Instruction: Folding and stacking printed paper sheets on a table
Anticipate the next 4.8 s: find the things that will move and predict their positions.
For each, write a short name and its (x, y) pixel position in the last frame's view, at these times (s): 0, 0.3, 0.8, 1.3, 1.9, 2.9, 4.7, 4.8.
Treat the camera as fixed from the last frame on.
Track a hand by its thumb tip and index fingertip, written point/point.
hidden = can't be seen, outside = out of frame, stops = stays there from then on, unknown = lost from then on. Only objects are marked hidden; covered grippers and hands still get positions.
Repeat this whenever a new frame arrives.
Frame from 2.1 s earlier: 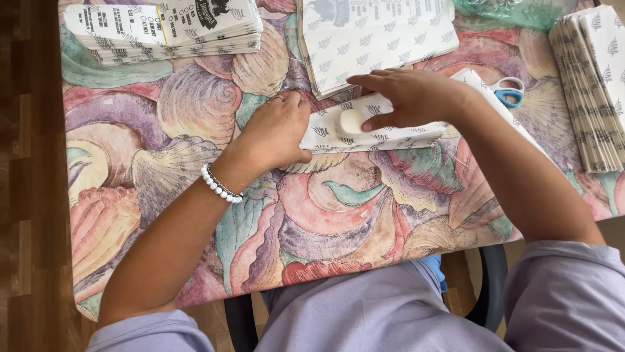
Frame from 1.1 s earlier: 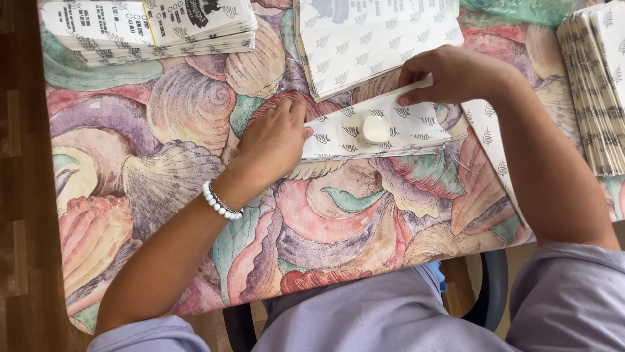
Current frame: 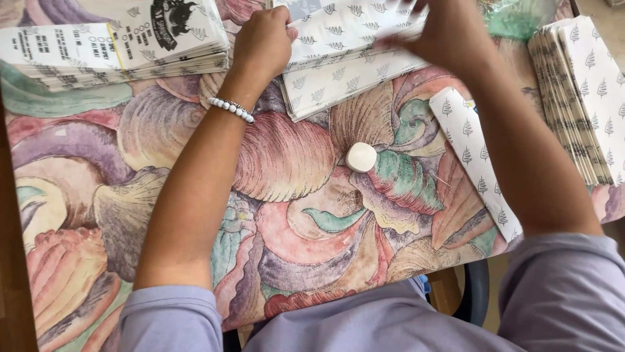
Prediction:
small white jar: (361, 156) (362, 150) (347, 29) (348, 26) (348, 26) (348, 26) hidden hidden
bundle of folded fern-print papers: (352, 29) (357, 35) (347, 39) (337, 50) stops
fern-print paper sheet: (474, 161) (474, 161) (473, 163) (473, 164) (427, 208) (360, 189) stops
fern-print paper sheet: hidden hidden hidden hidden (601, 95) (363, 216) (339, 216) (339, 216)
fern-print paper sheet: hidden hidden hidden hidden hidden hidden (455, 238) (429, 219)
left hand: (294, 33)/(287, 34) (299, 32)/(290, 39) (293, 40)/(292, 21) (382, 80)/(385, 57) (344, 226)/(352, 203) (319, 215)/(315, 170) (316, 229)/(306, 195) (308, 221)/(308, 195)
right hand: (380, 75)/(379, 34) (360, 167)/(349, 134) (344, 40)/(357, 16) (452, 174)/(465, 137) (571, 99)/(586, 114) (378, 198)/(376, 193) (494, 155)/(512, 157) (488, 150)/(503, 153)

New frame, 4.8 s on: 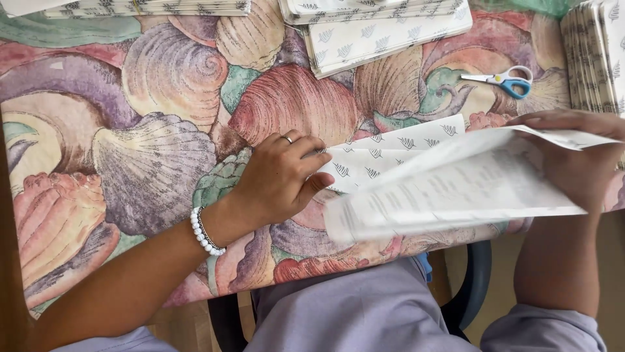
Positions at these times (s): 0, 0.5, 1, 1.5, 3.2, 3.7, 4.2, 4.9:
fern-print paper sheet: (464, 186) (421, 172) (404, 155) (404, 155) hidden hidden hidden hidden
fern-print paper sheet: hidden hidden (495, 193) (434, 178) (392, 172) (392, 172) (392, 172) hidden
left hand: (334, 182)/(329, 159) (317, 159)/(325, 154) (310, 161)/(318, 162) (324, 168)/(315, 155) (334, 174)/(348, 162) (337, 172)/(348, 163) (332, 167)/(342, 130) (336, 169)/(346, 148)
right hand: (515, 127)/(531, 130) (503, 143)/(517, 134) (577, 177)/(562, 144) (498, 187)/(488, 170) (611, 113)/(618, 107) unknown

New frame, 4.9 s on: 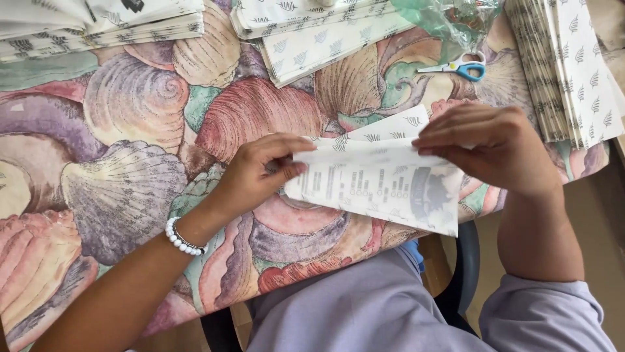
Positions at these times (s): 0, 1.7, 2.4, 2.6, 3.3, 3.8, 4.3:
fern-print paper sheet: hidden (442, 164) (368, 163) (357, 172) hidden hidden hidden
fern-print paper sheet: hidden hidden (478, 125) (449, 143) (364, 160) stops
fern-print paper sheet: hidden hidden hidden hidden hidden (578, 61) (532, 86)
left hand: (303, 170)/(310, 149) (275, 186)/(311, 135) (291, 157)/(304, 156) (294, 161)/(302, 163) (307, 192)/(335, 188) (308, 191)/(334, 184) (311, 172)/(315, 128)
right hand: (426, 148)/(420, 144) (523, 128)/(531, 122) (562, 125)/(563, 117) (542, 122)/(549, 115) unknown

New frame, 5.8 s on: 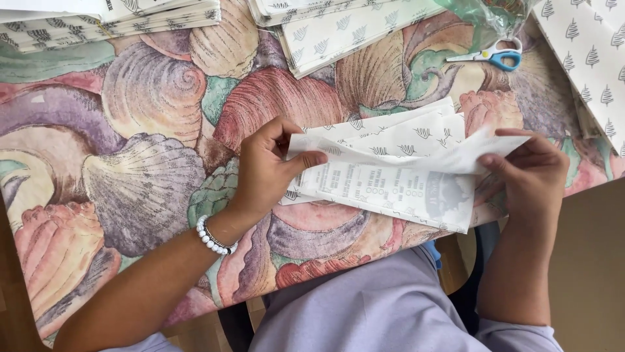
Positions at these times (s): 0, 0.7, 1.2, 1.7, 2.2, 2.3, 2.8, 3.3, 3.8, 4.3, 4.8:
fern-print paper sheet: hidden (568, 96) (415, 168) (390, 182) hidden hidden hidden hidden hidden hidden hidden
fern-print paper sheet: hidden hidden hidden hidden (423, 195) (407, 204) (400, 187) (400, 187) (400, 187) (400, 187) (386, 197)
thin bunch of fern-print papers: hidden hidden hidden hidden hidden hidden (610, 50) outside outside (428, 136) (472, 97)
left hand: (328, 160)/(304, 148) (316, 188)/(318, 165) (316, 159)/(326, 147) (314, 176)/(335, 172) (294, 157)/(316, 167) (332, 196)/(358, 192) (340, 214)/(366, 203) (355, 216)/(359, 185) (356, 218)/(366, 196) (339, 193)/(334, 128) (325, 192)/(328, 151)
right hand: (482, 158)/(498, 137) (582, 137)/(590, 139) (510, 140)/(516, 128) unknown

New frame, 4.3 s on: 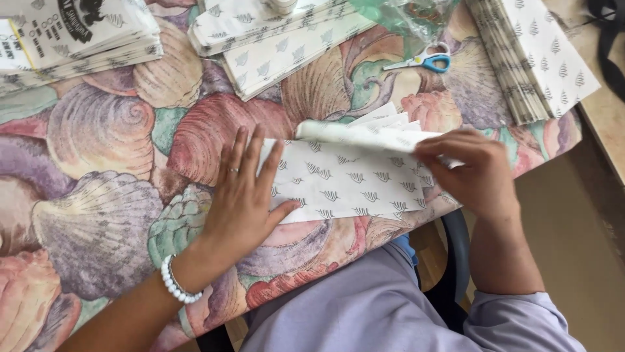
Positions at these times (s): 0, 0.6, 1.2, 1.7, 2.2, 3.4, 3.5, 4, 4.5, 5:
fern-print paper sheet: (342, 186) (335, 202) hidden hidden hidden hidden hidden hidden hidden hidden
thin bunch of fern-print papers: (376, 139) (413, 99) (422, 108) stops
fanned stack of fern-print papers: hidden (346, 181) (234, 101) (277, 68) (295, 58) (228, 152) (229, 153) (235, 153) stops
left hand: (298, 204)/(283, 142) (287, 204)/(284, 164) (232, 149)/outside (279, 109)/(221, 55) (271, 115)/(245, 75) (214, 147)/(211, 135) (222, 144)/(222, 137) (214, 146)/(214, 139) (213, 146)/(211, 141) (212, 154)/(201, 132)
right hand: (413, 156)/(416, 154) (426, 137)/(429, 126) (271, 121)/(273, 87) (290, 110)/(297, 65) (311, 111)/(308, 74) (269, 121)/(263, 81) (266, 137)/(253, 106) (278, 122)/(267, 84) (288, 120)/(280, 88) (277, 109)/(273, 69)

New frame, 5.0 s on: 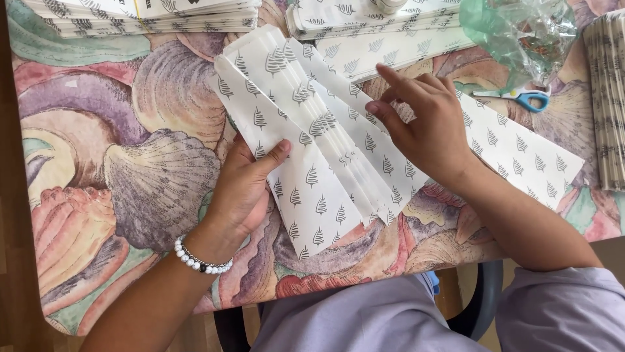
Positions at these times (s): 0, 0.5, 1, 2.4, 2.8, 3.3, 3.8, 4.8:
fanned stack of fern-print papers: (312, 147) (312, 148) (309, 149) (323, 149) (325, 149) (371, 154) (377, 160) (360, 160)
left hand: (289, 145)/(281, 118) (291, 138)/(289, 129) (292, 140)/(289, 128) (297, 152)/(295, 131) (299, 155)/(302, 148) (351, 153)/(312, 104) (369, 170)/(372, 115) (365, 163)/(325, 96)
right hand: (365, 115)/(373, 74) (366, 128)/(368, 81) (372, 122)/(380, 68) (371, 123)/(373, 70) (366, 134)/(362, 111) (446, 112)/(447, 98) (398, 152)/(426, 96) (348, 138)/(359, 129)

